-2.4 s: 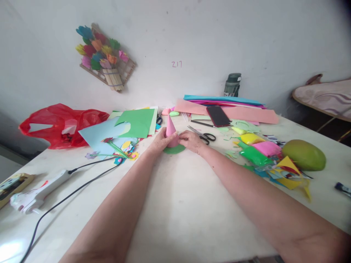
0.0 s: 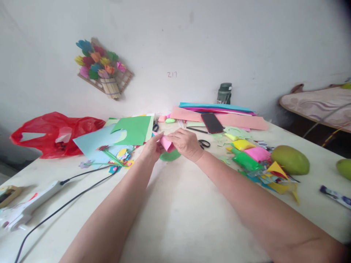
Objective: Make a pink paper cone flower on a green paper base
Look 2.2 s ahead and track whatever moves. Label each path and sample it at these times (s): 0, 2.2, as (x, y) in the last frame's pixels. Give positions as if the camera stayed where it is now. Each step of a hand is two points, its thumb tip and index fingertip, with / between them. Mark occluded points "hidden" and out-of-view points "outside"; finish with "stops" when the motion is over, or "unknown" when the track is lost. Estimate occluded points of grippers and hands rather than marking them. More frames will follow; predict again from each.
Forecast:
pink paper cone: (166, 142) (116, 152)
left hand: (163, 134)/(162, 136) (95, 143)/(100, 146)
right hand: (171, 139)/(164, 138) (126, 148)/(117, 141)

